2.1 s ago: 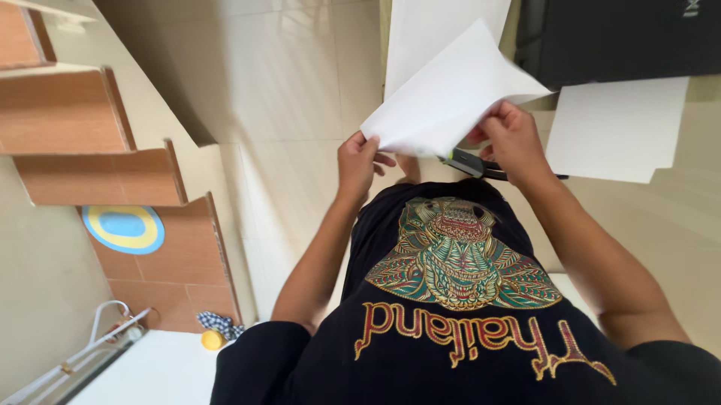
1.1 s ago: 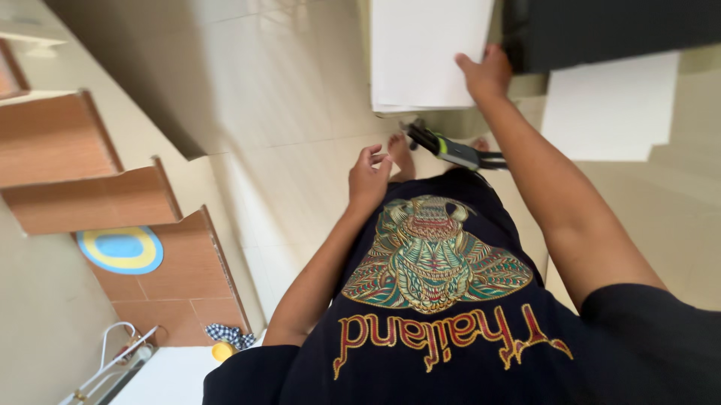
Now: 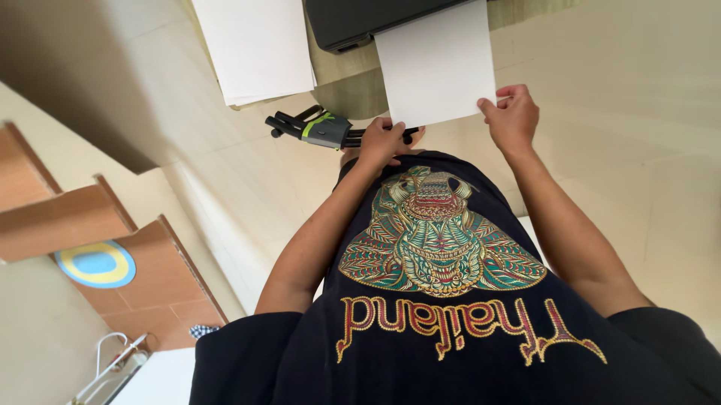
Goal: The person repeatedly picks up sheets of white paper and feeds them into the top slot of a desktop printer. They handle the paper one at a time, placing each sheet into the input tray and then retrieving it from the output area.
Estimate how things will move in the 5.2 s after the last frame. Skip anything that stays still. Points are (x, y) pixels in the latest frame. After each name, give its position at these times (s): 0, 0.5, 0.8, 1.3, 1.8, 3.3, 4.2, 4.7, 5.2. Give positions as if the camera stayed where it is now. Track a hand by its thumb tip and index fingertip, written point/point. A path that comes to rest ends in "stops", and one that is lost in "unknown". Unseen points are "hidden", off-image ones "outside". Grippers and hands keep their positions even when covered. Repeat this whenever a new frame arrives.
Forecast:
white paper sheet: (436, 65) (436, 69) (408, 97) (245, 119) (237, 39) (267, 67) stops
left hand: (403, 125)/(395, 125) (394, 108)/(393, 122) (351, 123)/(362, 132) (216, 174)/(223, 157) (254, 124)/(232, 91) (408, 117)/(402, 115) (397, 129)/(389, 117) (397, 113)/(400, 118) (396, 112)/(398, 96)
right hand: (481, 102)/(499, 96) (483, 96)/(482, 92) (449, 141)/(447, 141) (308, 135)/(310, 134) (286, 39)/(293, 39) (490, 80)/(500, 88) (494, 88)/(494, 81) (486, 87)/(488, 77) (507, 61)/(492, 71)

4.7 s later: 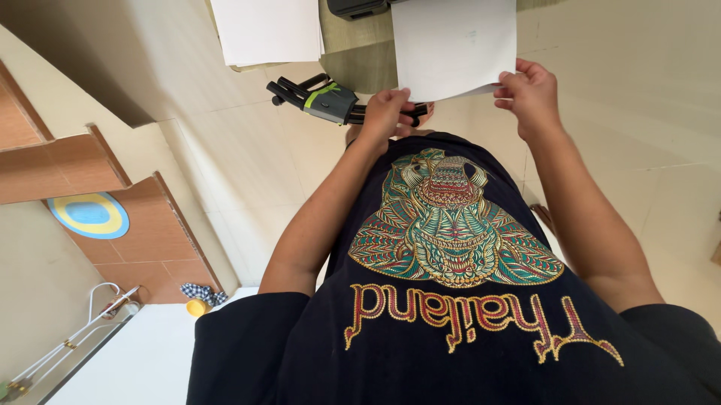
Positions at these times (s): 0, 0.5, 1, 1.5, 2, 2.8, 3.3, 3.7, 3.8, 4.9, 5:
white paper sheet: (455, 47) (458, 43) (455, 49) (462, 58) (367, 119) (277, 7) (266, 22) stops
printed sheet with red chart: hidden hidden hidden hidden (468, 45) (468, 45) (468, 45) (452, 49) (451, 50) (438, 69) (435, 102)
left hand: (405, 93)/(407, 98) (403, 92)/(408, 74) (407, 95)/(406, 68) (409, 101)/(414, 90) (248, 140)/(294, 142) (191, 133)/(221, 137) (370, 111)/(373, 118) (406, 101)/(400, 94) (404, 102)/(395, 92) (324, 89)/(350, 115) (294, 93)/(322, 110)
right hand: (502, 74)/(507, 63) (530, 48)/(512, 58) (508, 56)/(504, 53) (541, 53)/(529, 55) (402, 142)/(391, 127) outside (459, 83)/(471, 80) (497, 82)/(520, 79) (499, 82)/(522, 76) (491, 102)/(484, 90) (501, 127)/(494, 118)

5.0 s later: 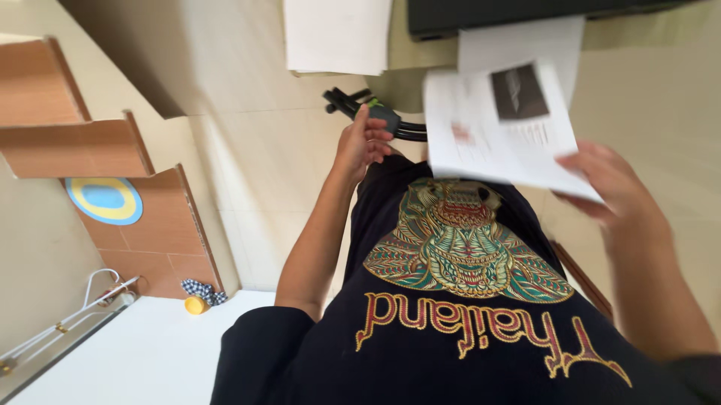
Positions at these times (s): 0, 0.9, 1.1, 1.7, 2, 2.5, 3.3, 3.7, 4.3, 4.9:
printed sheet with red chart: (501, 129) (335, 9) (336, 23) (336, 23) (336, 23) (336, 23) (336, 23) (336, 23) hidden hidden
white paper sheet: (522, 43) (522, 43) (522, 43) (522, 73) (533, 72) (531, 72) (529, 72) (534, 107) (316, 3) (328, 11)
left hand: (362, 105)/(383, 124) (264, 101)/(279, 113) (302, 102)/(310, 111) (476, 115)/(470, 116) (475, 113)/(466, 112) (469, 113)/(460, 108) (464, 105)/(459, 102) (411, 92)/(425, 111) (292, 96)/(309, 107) (378, 105)/(385, 113)
right hand: (569, 161)/(560, 152) (367, 26)/(377, 25) (379, 55)/(395, 42) (554, 108)/(562, 117) (574, 101)/(580, 113) (588, 101)/(591, 93) (577, 105)/(571, 93) (603, 141)/(588, 130) (367, 18)/(360, 10) (452, 89)/(457, 96)

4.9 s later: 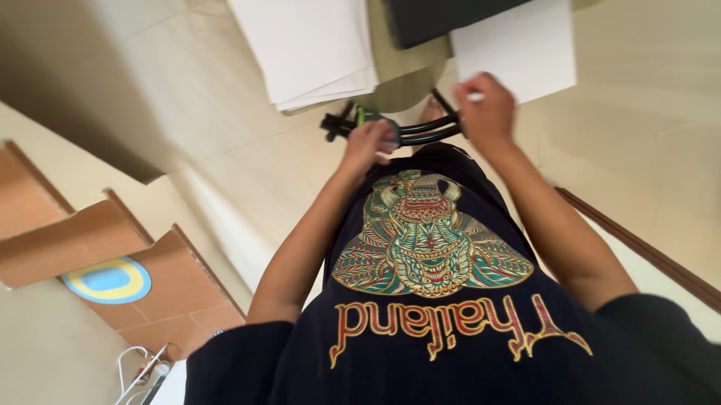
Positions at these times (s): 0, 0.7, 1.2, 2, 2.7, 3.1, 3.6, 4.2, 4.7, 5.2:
white paper sheet: (518, 51) (518, 58) (546, 106) (294, 41) hidden hidden hidden hidden hidden hidden
stack of printed papers: (310, 52) (310, 52) (310, 52) (304, 42) (283, 47) (283, 28) (281, 40) (286, 85) (269, 53) (289, 33)
left hand: (383, 123)/(389, 127) (470, 102)/(467, 107) (389, 111)/(394, 128) (247, 68)/(243, 73) (255, 76)/(253, 63) (231, 59)/(213, 35) (236, 59)/(238, 37) (217, 102)/(182, 69) (226, 76)/(228, 63) (244, 71)/(240, 51)
right hand: (459, 89)/(464, 95) (568, 70)/(568, 64) (634, 114)/(614, 104) (347, 63)/(365, 31) (321, 64)/(320, 44) (310, 33)/outside (312, 37)/(307, 28) (316, 52)/(313, 3) (317, 43)/outside (320, 45)/(316, 29)

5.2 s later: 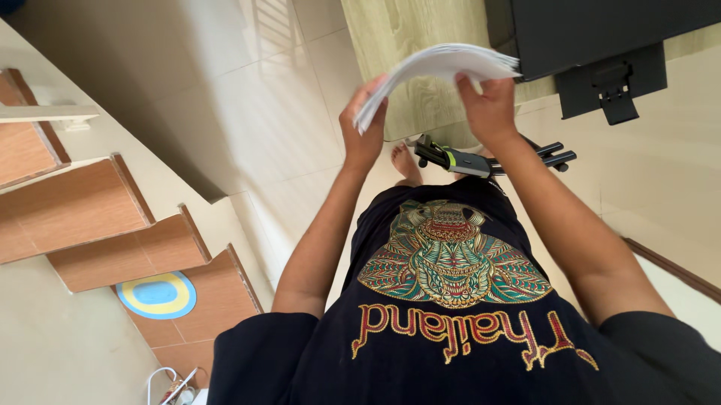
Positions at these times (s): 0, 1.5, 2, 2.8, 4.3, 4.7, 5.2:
stack of printed papers: (434, 65) (447, 81) stops
black printer output tray: (612, 81) (633, 76) (634, 73) (632, 58) hidden hidden hidden
left hand: (384, 97)/(382, 80) (522, 130)/(519, 147) (567, 118)/(564, 125) (581, 85)/(566, 76) outside outside outside
right hand: (458, 76)/(457, 63) (640, 105)/(609, 117) (629, 98)/(606, 106) (628, 81)/(611, 65) outside outside outside

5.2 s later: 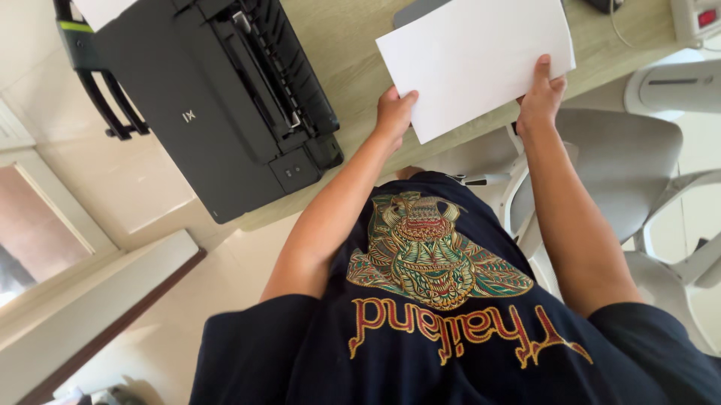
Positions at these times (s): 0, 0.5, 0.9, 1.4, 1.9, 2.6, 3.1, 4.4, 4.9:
stack of blank white paper: (475, 62) (479, 43) (479, 43) (479, 43) (479, 43) (479, 43) hidden hidden hidden
black printer output tray: hidden hidden hidden hidden hidden hidden hidden (180, 124) (162, 133)
black printer feed cover: (293, 62) (293, 62) (269, 86) (268, 96) (270, 94) (272, 96) (272, 96) hidden hidden
left hand: (417, 88)/(420, 84) (369, 145)/(368, 152) (265, 120)/(254, 103) (256, 136)/(233, 119) (261, 137)/(235, 117) (252, 180)/(249, 192) (144, 275)/(143, 275) (104, 125)/(110, 114) (130, 122)/(140, 122)
right hand: (547, 56)/(548, 56) (408, 101)/(408, 71) (292, 162)/(275, 122) (268, 168)/(258, 137) (270, 169)/(260, 138) (275, 192)/(275, 187) (149, 264)/(149, 260) (158, 134)/(169, 125) (128, 147)/(138, 141)

